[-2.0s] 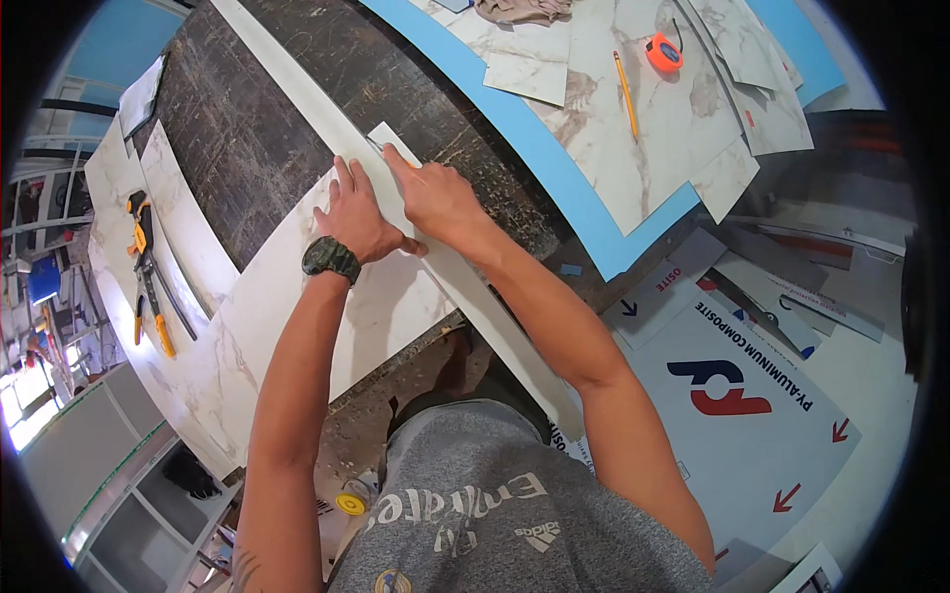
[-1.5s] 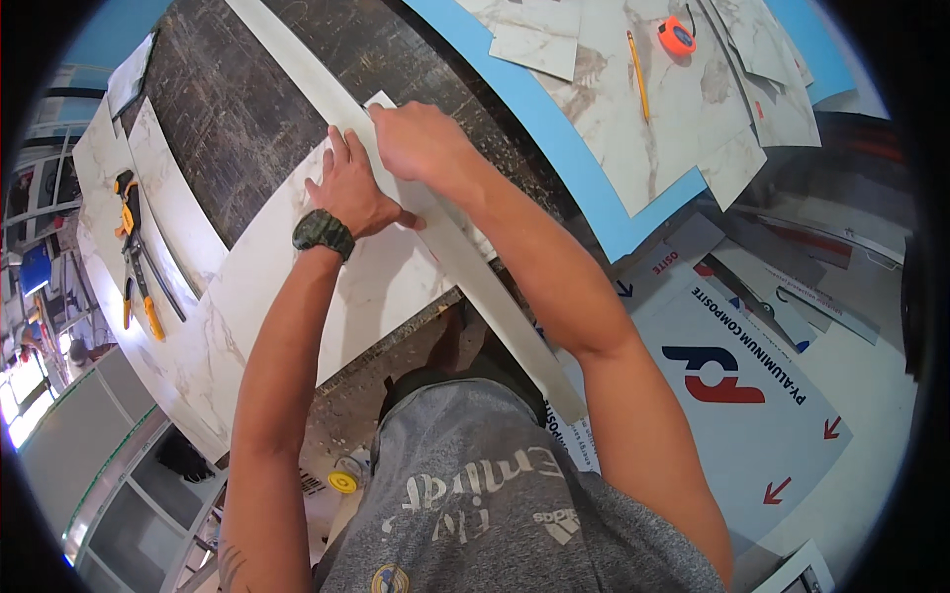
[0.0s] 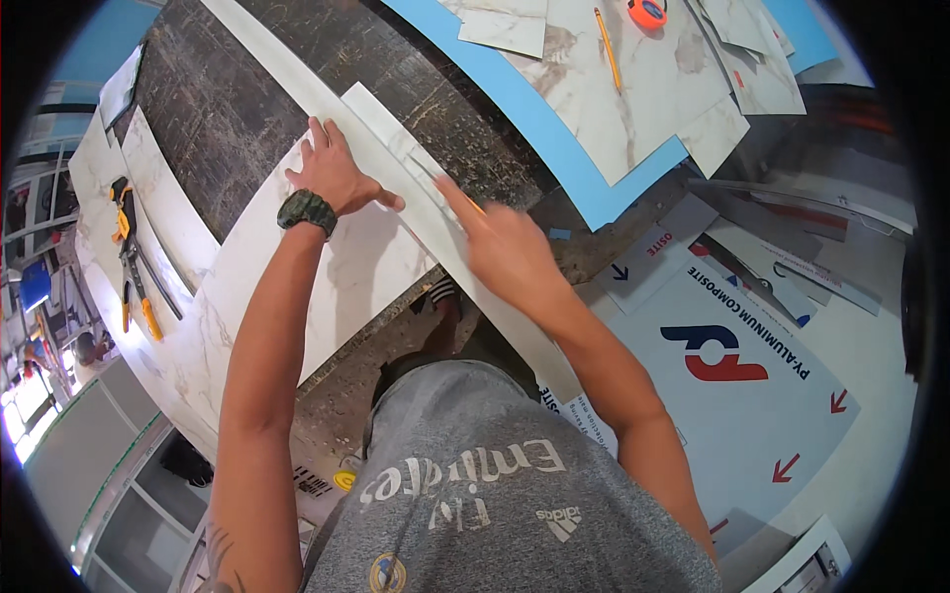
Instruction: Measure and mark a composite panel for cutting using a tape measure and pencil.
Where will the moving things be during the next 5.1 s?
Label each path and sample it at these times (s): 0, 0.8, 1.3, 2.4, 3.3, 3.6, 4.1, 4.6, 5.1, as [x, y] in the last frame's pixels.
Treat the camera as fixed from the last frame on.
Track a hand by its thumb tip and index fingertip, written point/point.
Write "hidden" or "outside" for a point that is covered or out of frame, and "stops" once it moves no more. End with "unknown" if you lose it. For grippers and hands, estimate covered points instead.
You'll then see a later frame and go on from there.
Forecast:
orange utility knife: [460, 196] [454, 206] [450, 212] [370, 118] [412, 164] [504, 267] [469, 190] [477, 216] [483, 238]
large marble-patterned panel with red sticker: [275, 285] [276, 297] [261, 280] [273, 287] [269, 290] [256, 287] [265, 285] stops
right hand: [472, 237]/[453, 192] [366, 130]/[368, 122] [479, 248]/[456, 211] [401, 152]/[378, 123] [445, 206]/[417, 168] [518, 299]/[489, 258] [485, 231]/[453, 181] [373, 134]/[360, 117] [500, 272]/[468, 232]

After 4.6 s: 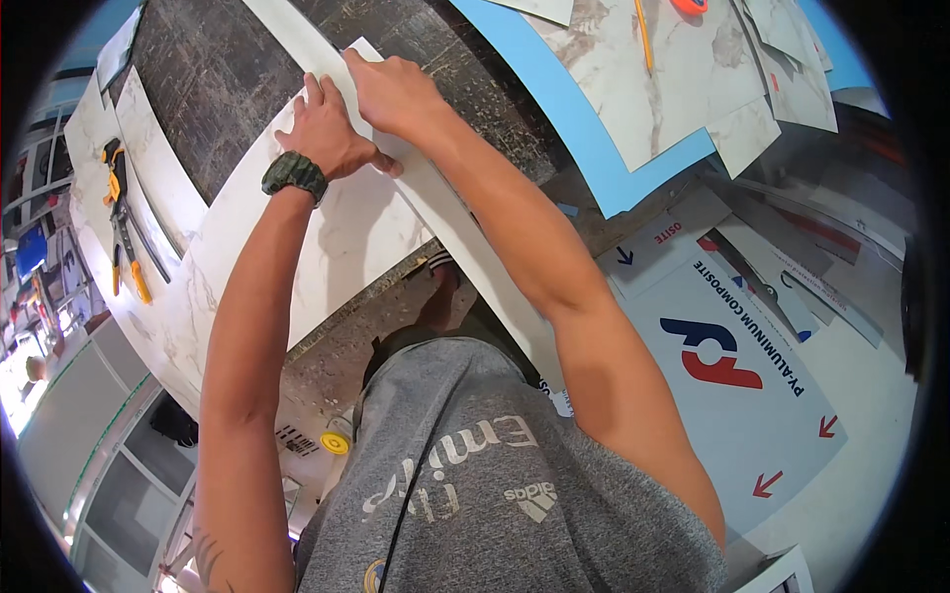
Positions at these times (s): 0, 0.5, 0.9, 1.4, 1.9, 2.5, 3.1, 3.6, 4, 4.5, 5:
orange utility knife: [483, 189] [488, 213] [500, 219] [447, 160] [397, 111] [567, 129] [634, 242] [568, 275] [509, 227] [551, 234] [652, 186]
long aluminum straightedge: [365, 126] [368, 107] [363, 107] [364, 120] [368, 112] [361, 111] [352, 113] [241, 168] [198, 156] [123, 257] [75, 293]
large marble-patterned panel with red sticker: [260, 252] [259, 250] [258, 245] [258, 248] [268, 243] [271, 246] [282, 234] [270, 249] stops
left hand: [387, 165]/[327, 87] [385, 156]/[328, 81] [385, 158]/[325, 84] [391, 163]/[330, 85] [391, 165]/[329, 86] [390, 161]/[325, 81] [393, 160]/[327, 76] [381, 299]/[322, 267] [336, 338]/[289, 330] [343, 330]/[296, 321] [353, 324]/[307, 316]
right hand: [375, 92]/[362, 72] [503, 252]/[472, 205] [517, 263]/[489, 207] [374, 91]/[358, 64] [426, 154]/[399, 116] [552, 172]/[571, 115] [598, 253]/[614, 254] [533, 295]/[558, 271] [498, 266]/[525, 249] [530, 279]/[561, 259] [617, 263]/[658, 241]

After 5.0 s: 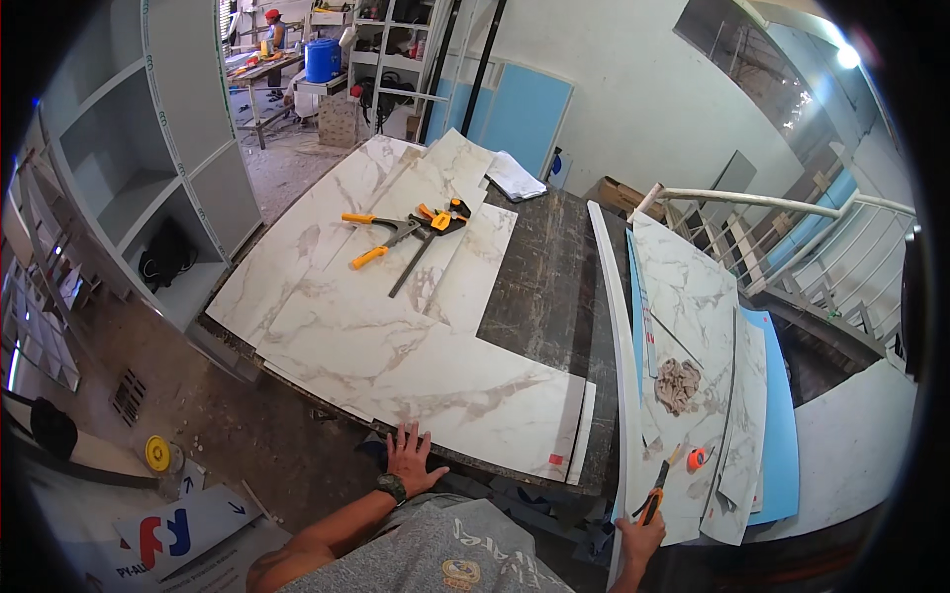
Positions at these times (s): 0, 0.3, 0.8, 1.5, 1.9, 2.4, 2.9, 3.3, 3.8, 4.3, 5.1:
orange utility knife: [653, 500] [691, 494] [703, 488] [692, 487] [686, 487] [701, 480] [676, 473] [693, 467] [694, 470] [692, 476] [692, 493]
long aluminum straightedge: [625, 363] [664, 377] [681, 391] [675, 398] [671, 401] [689, 420] [680, 408] [670, 401] stops
left hand: [445, 468]/[428, 434] [456, 465]/[434, 435] [433, 509]/[420, 507] [418, 554]/[404, 558] [423, 553]/[413, 558] [417, 560]/[410, 564] [423, 565]/[415, 568] [427, 573]/[425, 571] [427, 565]/[416, 570] [425, 551]/[415, 558] [295, 379]/[277, 376]
right hand: [621, 526]/[641, 522] [662, 518]/[681, 515] [683, 506]/[695, 500] [674, 504]/[685, 498] [669, 503]/[679, 500] [683, 483]/[687, 486] [665, 479]/[672, 481] [683, 473]/[687, 478] [684, 461]/[686, 469] [690, 477]/[692, 483] [640, 486]/[646, 483]

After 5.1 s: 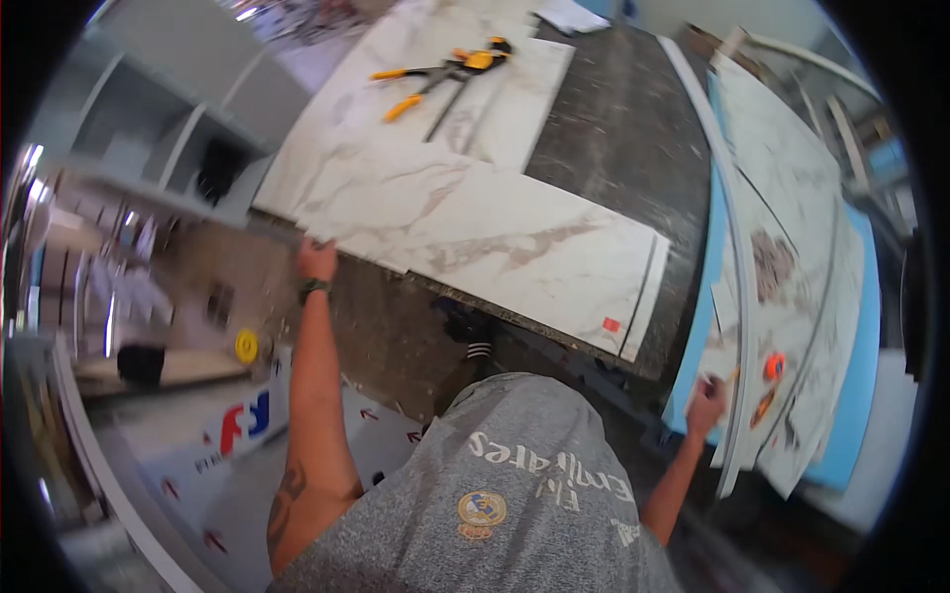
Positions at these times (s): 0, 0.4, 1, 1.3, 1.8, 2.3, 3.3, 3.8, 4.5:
large marble-patterned panel with red sticker: [475, 225] [486, 234] [499, 233] [499, 233] [499, 233] [499, 233] [474, 230] [496, 224] [569, 218]
narrow marble-patterned strip: [647, 298] [644, 287] [650, 292] [667, 287] [778, 386] [797, 417] hidden hidden hidden
left hand: [332, 242]/[316, 242] [325, 202]/[301, 204] [300, 238]/[287, 248] [315, 322]/[315, 339] [420, 357]/[410, 362] [421, 353]/[408, 357] [338, 200]/[313, 199] [328, 222]/[322, 227] [504, 348]/[503, 346]
right hand: [703, 380]/[711, 377] [609, 339]/[629, 342] [631, 335]/[641, 341] [649, 330]/[653, 332] [758, 411]/[759, 404] [816, 408]/[814, 418] [612, 342]/[630, 338] [672, 278]/[687, 277] [685, 315]/[698, 306]

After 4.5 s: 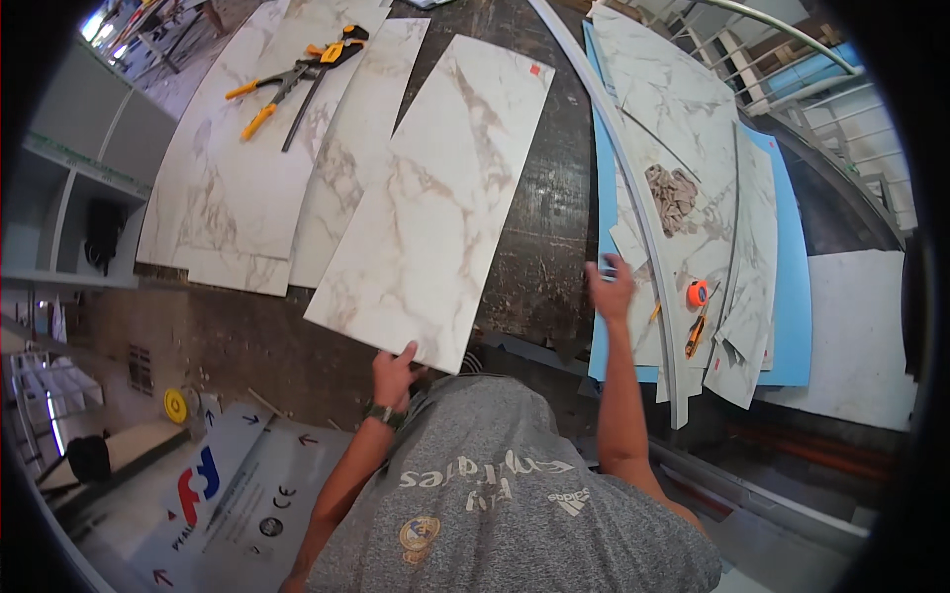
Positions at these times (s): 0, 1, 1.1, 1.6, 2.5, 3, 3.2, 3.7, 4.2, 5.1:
long aluminum straightedge: [649, 212] [639, 201] [639, 202] [638, 198] [644, 194] [688, 212] [707, 230] [728, 231] [734, 238] [720, 248]
large marble-patterned panel with red sticker: [441, 197] [470, 181] [469, 182] [468, 180] [486, 158] stops
orange tape measure: [696, 294] [696, 294] [696, 294] [696, 294] [696, 294] [696, 294] [696, 294] [696, 294] [696, 294] [729, 283]
left hand: [403, 350]/[403, 348] [406, 322]/[389, 325] [391, 320]/[376, 322] [376, 310]/[363, 308] [410, 277]/[394, 261] [407, 277]/[391, 265] [410, 276]/[390, 265] [409, 280]/[390, 268] [417, 279]/[405, 264] [473, 320]/[463, 310]
right hand: [590, 268]/[602, 256] [664, 335]/[681, 327] [664, 334]/[682, 326] [663, 334]/[682, 326] [660, 350]/[677, 349] [672, 367]/[688, 371] [681, 367]/[697, 372] [690, 361]/[704, 370] [701, 357]/[713, 366] [717, 285]/[716, 275]

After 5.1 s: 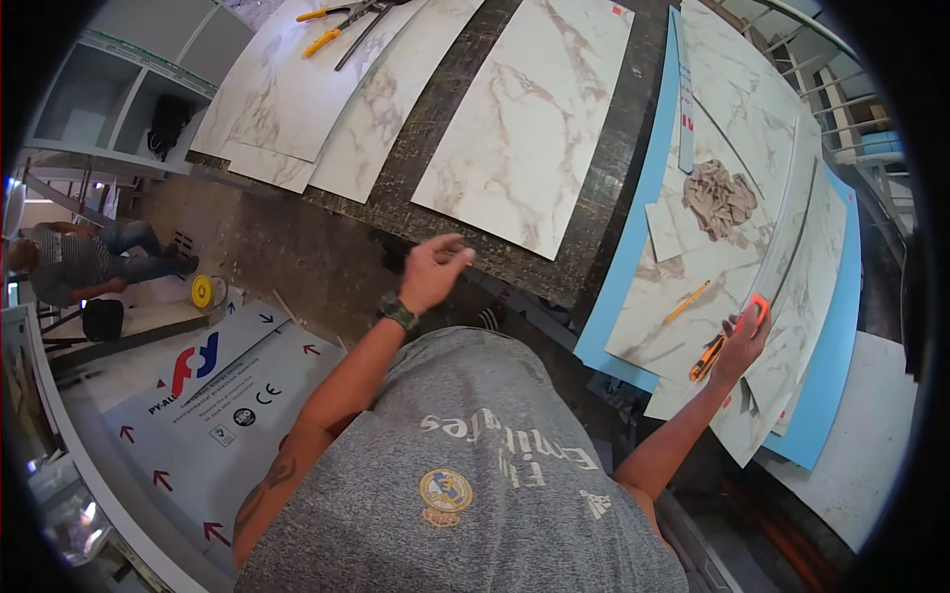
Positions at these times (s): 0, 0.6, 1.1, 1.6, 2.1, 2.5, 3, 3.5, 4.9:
large marble-patterned panel with red sticker: [525, 119] [525, 119] [525, 119] [525, 119] [525, 119] [525, 119] [525, 119] [525, 119] [392, 79]
orange tape measure: [757, 310] [463, 270] [563, 256] [579, 257] [572, 253] [572, 257] [570, 255] [538, 272] [589, 212]
left hand: [467, 254]/[463, 243] [445, 271]/[452, 265] [420, 197]/[417, 197] [429, 197]/[426, 193] [425, 198]/[425, 190] [425, 199]/[424, 192] [424, 194]/[425, 188] [445, 212]/[449, 208] [211, 186]/[211, 167]
right hand: [743, 307]/[747, 296] [447, 282]/[468, 261] [556, 255]/[578, 257] [573, 259]/[599, 264] [567, 258]/[593, 258] [565, 259]/[600, 249] [566, 263]/[591, 251] [531, 278]/[550, 270] [573, 212]/[584, 195]

